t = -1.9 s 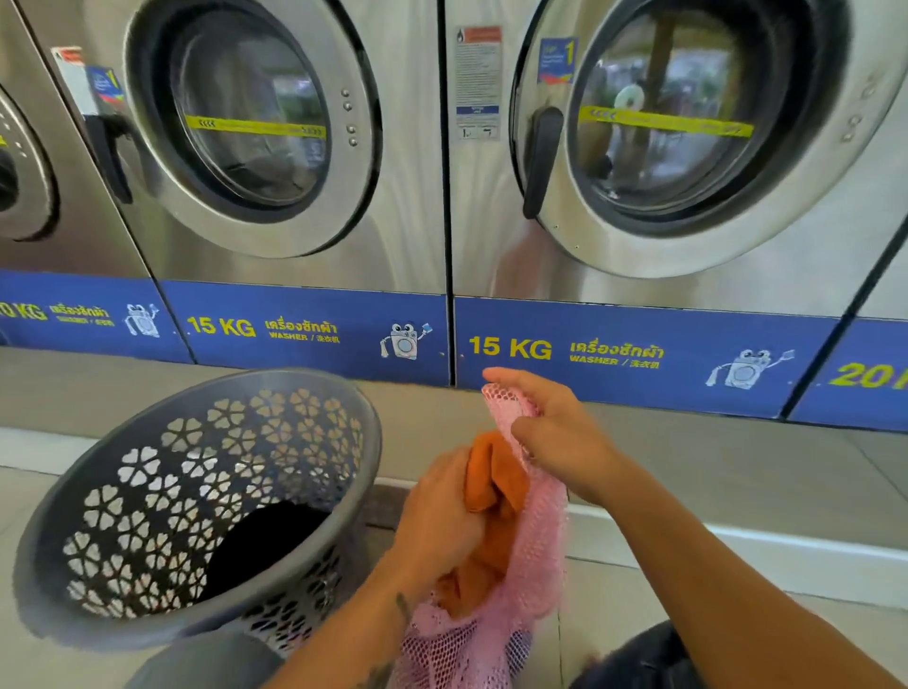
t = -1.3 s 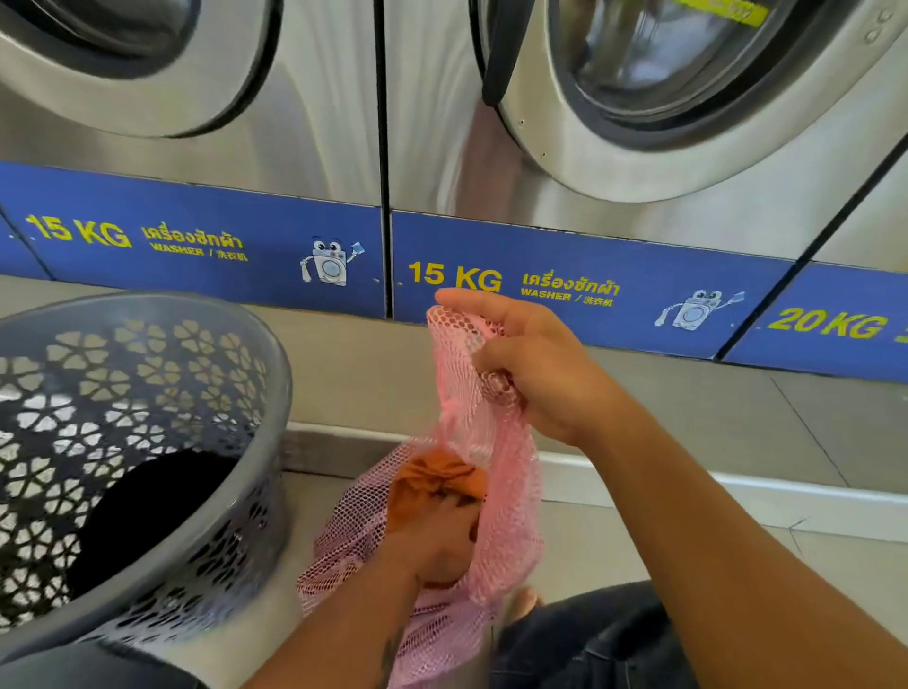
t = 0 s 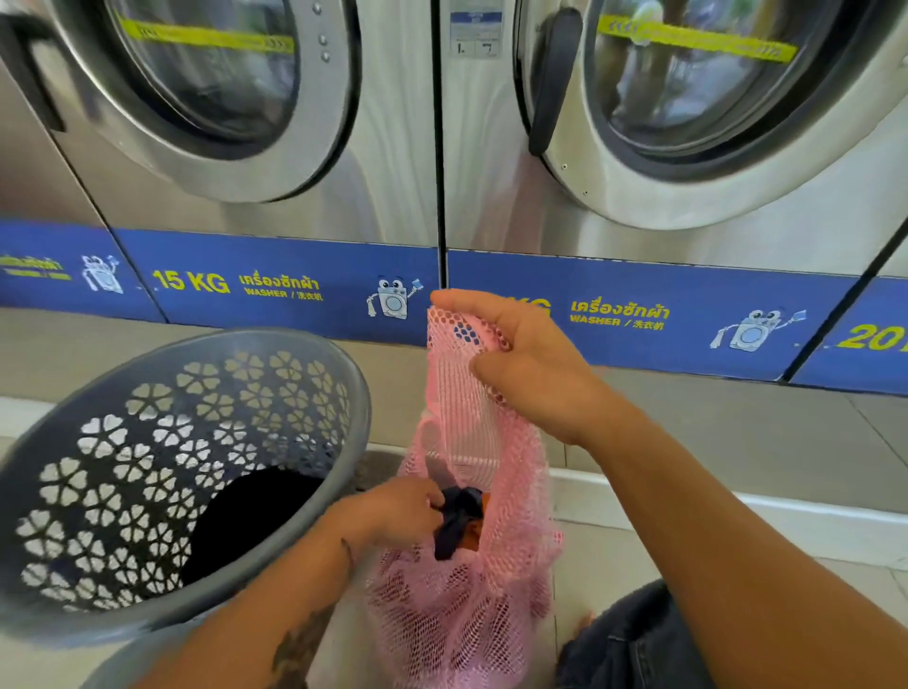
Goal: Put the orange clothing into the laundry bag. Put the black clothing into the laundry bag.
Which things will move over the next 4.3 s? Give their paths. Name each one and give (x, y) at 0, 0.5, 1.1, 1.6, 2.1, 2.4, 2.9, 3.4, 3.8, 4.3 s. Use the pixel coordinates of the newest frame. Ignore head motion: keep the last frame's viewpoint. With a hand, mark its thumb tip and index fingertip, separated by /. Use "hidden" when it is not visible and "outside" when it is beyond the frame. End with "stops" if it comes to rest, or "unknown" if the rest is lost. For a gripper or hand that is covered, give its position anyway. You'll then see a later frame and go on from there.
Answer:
black clothing: (248, 519) (248, 519) (248, 519) (248, 519) (281, 539) (278, 530) (258, 451) (341, 483) (394, 466) (394, 521)
pink mesh laundry bag: (468, 554) (375, 549) (355, 531) (349, 468) (360, 451) (383, 476) (407, 551) (475, 558) (499, 561) (486, 561)
left hand: (432, 515)/(435, 524) (281, 432)/(304, 428) (245, 477)/(259, 454) (250, 566)/(274, 485) (264, 560)/(287, 511) (277, 509)/(288, 485) (273, 406)/(279, 375) (438, 433)/(430, 406) (530, 486)/(522, 467) (468, 500)/(487, 493)
right hand: (489, 367)/(436, 302) (363, 340)/(298, 268) (336, 370)/(286, 330) (361, 410)/(303, 376) (378, 409)/(319, 374) (399, 394)/(349, 358) (432, 381)/(388, 329) (488, 354)/(453, 294) (495, 365)/(454, 305) (485, 371)/(438, 323)

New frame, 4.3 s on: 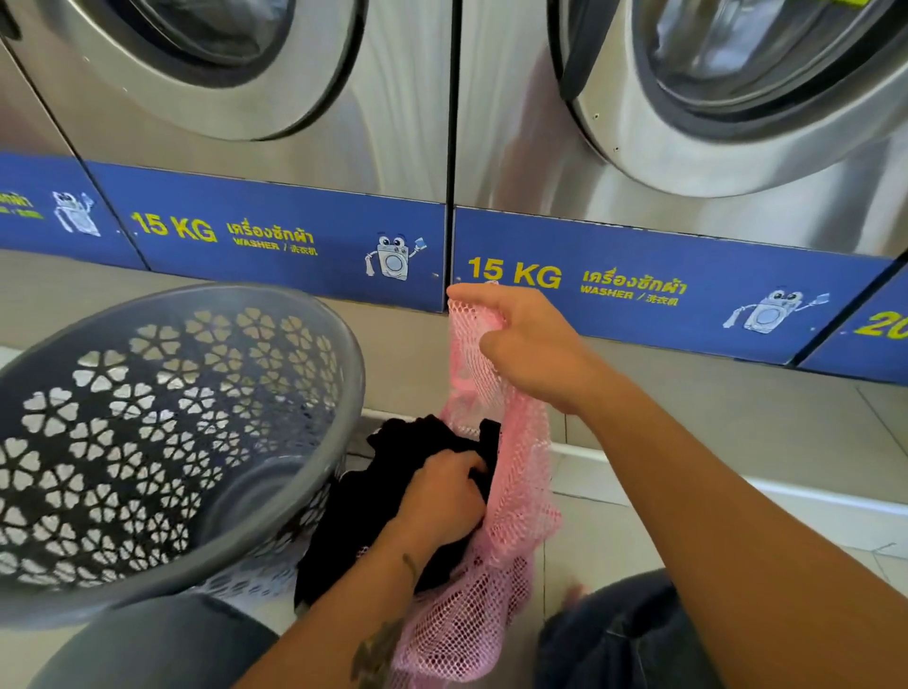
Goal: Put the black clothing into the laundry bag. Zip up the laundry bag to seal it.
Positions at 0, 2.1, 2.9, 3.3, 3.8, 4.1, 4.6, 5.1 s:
black clothing: (390, 497) (437, 477) (465, 492) (460, 490) (482, 488) (482, 488) hidden hidden
pink mesh laundry bag: (490, 547) (467, 528) (466, 563) (456, 525) (466, 571) (478, 593) (475, 583) (454, 584)
left hand: (468, 475)/(487, 468) (485, 503)/(491, 491) (449, 556)/(461, 539) (500, 547)/(506, 545) (463, 556)/(487, 566) (492, 652)/(497, 574) (469, 543)/(487, 536) (470, 470)/(481, 464)
right hand: (497, 343)/(448, 286) (522, 362)/(470, 300) (511, 401)/(463, 328) (508, 372)/(459, 302) (537, 369)/(504, 305) (535, 378)/(492, 311) (536, 430)/(486, 397) (500, 499)/(488, 503)

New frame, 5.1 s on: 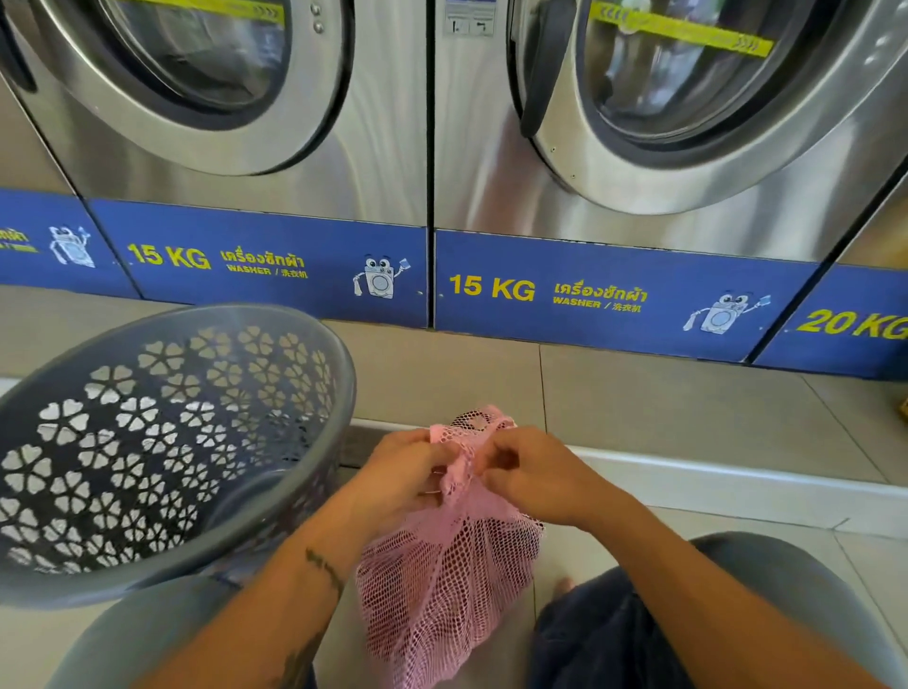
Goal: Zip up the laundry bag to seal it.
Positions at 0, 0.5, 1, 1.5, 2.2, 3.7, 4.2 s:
pink mesh laundry bag: (447, 554) (451, 555) (459, 564) stops
left hand: (457, 455)/(467, 450) (461, 445)/(466, 443) (481, 457)/(469, 455) (439, 455)/(448, 466) (439, 452)/(447, 462) (425, 447)/(438, 454) (436, 442)/(447, 451)
right hand: (484, 477)/(474, 479) (479, 456)/(474, 469) (487, 454)/(480, 461) (491, 456)/(490, 467) (481, 466)/(483, 449) (531, 492)/(546, 497) (461, 463)/(479, 490)

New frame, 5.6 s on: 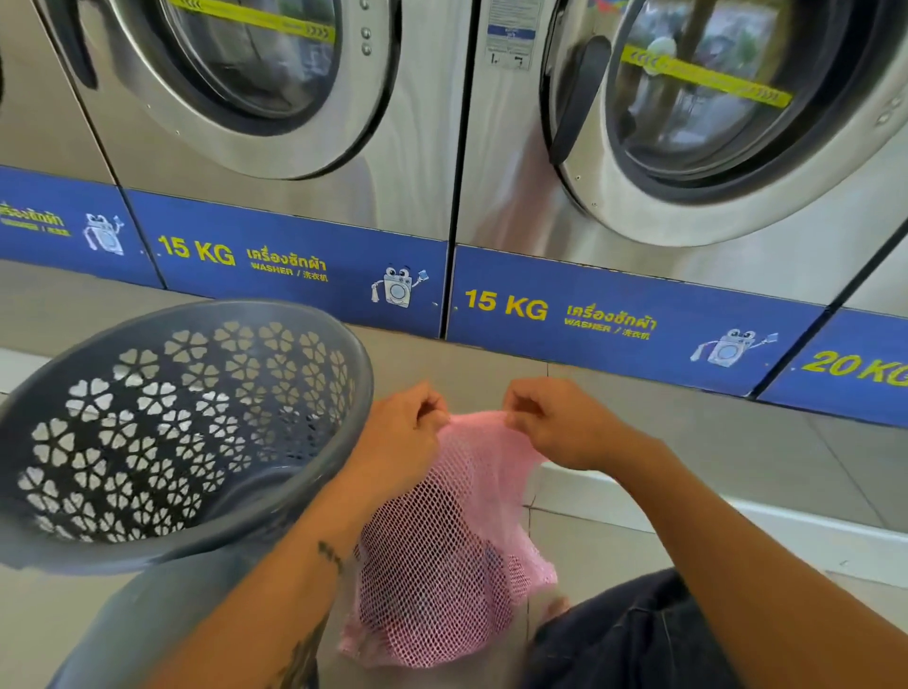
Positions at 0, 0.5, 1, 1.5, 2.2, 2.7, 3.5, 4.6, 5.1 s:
pink mesh laundry bag: (447, 540) (462, 551) (459, 562) (461, 566) (470, 557) (467, 569) (461, 576) (460, 585) (460, 576)
left hand: (438, 413)/(443, 425) (432, 439)/(438, 445) (428, 443)/(439, 454) (427, 454)/(441, 464) (436, 443)/(445, 453) (443, 457)/(454, 467) (449, 469)/(454, 458) (445, 490)/(446, 490) (432, 471)/(446, 475)
right hand: (512, 418)/(512, 425) (477, 450)/(496, 460) (521, 479)/(514, 476) (476, 477)/(493, 491) (526, 487)/(528, 491) (471, 473)/(471, 474) (460, 465)/(453, 461) (460, 480)/(455, 480) (468, 490)/(462, 492)

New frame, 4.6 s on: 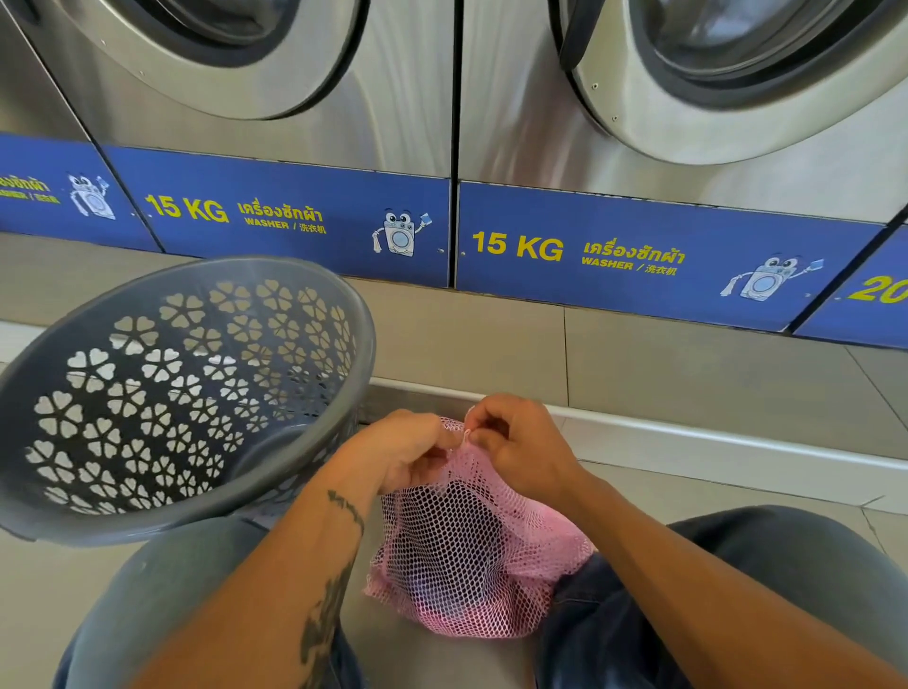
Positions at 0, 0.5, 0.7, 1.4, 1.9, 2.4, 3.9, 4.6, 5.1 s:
left hand: (456, 445)/(458, 446) (442, 427)/(457, 431) (449, 428)/(463, 434) (470, 433)/(473, 438) (479, 434)/(482, 442) (471, 415)/(474, 428) (461, 426)/(476, 429) (465, 430)/(483, 433) (461, 433)/(468, 437)
right hand: (471, 435)/(466, 437) (480, 445)/(473, 449) (480, 442)/(474, 443) (482, 447)/(483, 436) (483, 451)/(487, 422) (475, 424)/(484, 407) (480, 426)/(484, 397) (478, 425)/(483, 399) (477, 433)/(471, 420)

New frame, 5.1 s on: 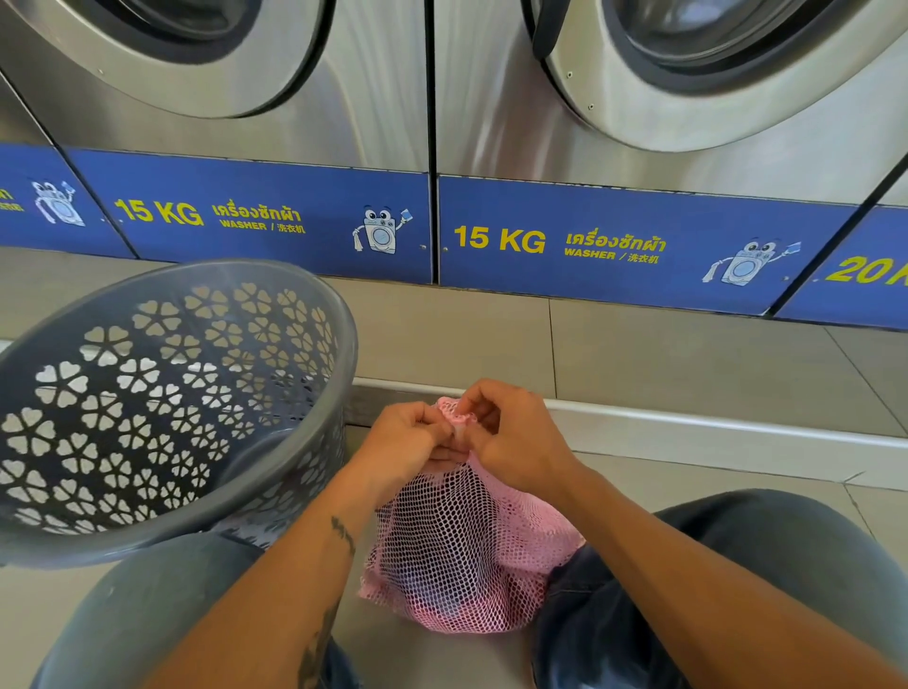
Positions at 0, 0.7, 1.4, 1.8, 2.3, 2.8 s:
pink mesh laundry bag: (465, 531) (467, 515) (454, 522) (444, 518) (462, 527) (565, 389)
left hand: (447, 431)/(454, 435) (421, 404)/(430, 410) (428, 505)/(403, 452) (437, 564)/(377, 499) (440, 517)/(435, 461) (534, 339)/(537, 284)
right hand: (463, 431)/(456, 418) (495, 427)/(485, 406) (489, 494)/(510, 455) (449, 520)/(486, 468) (460, 514)/(485, 467) (585, 356)/(592, 340)

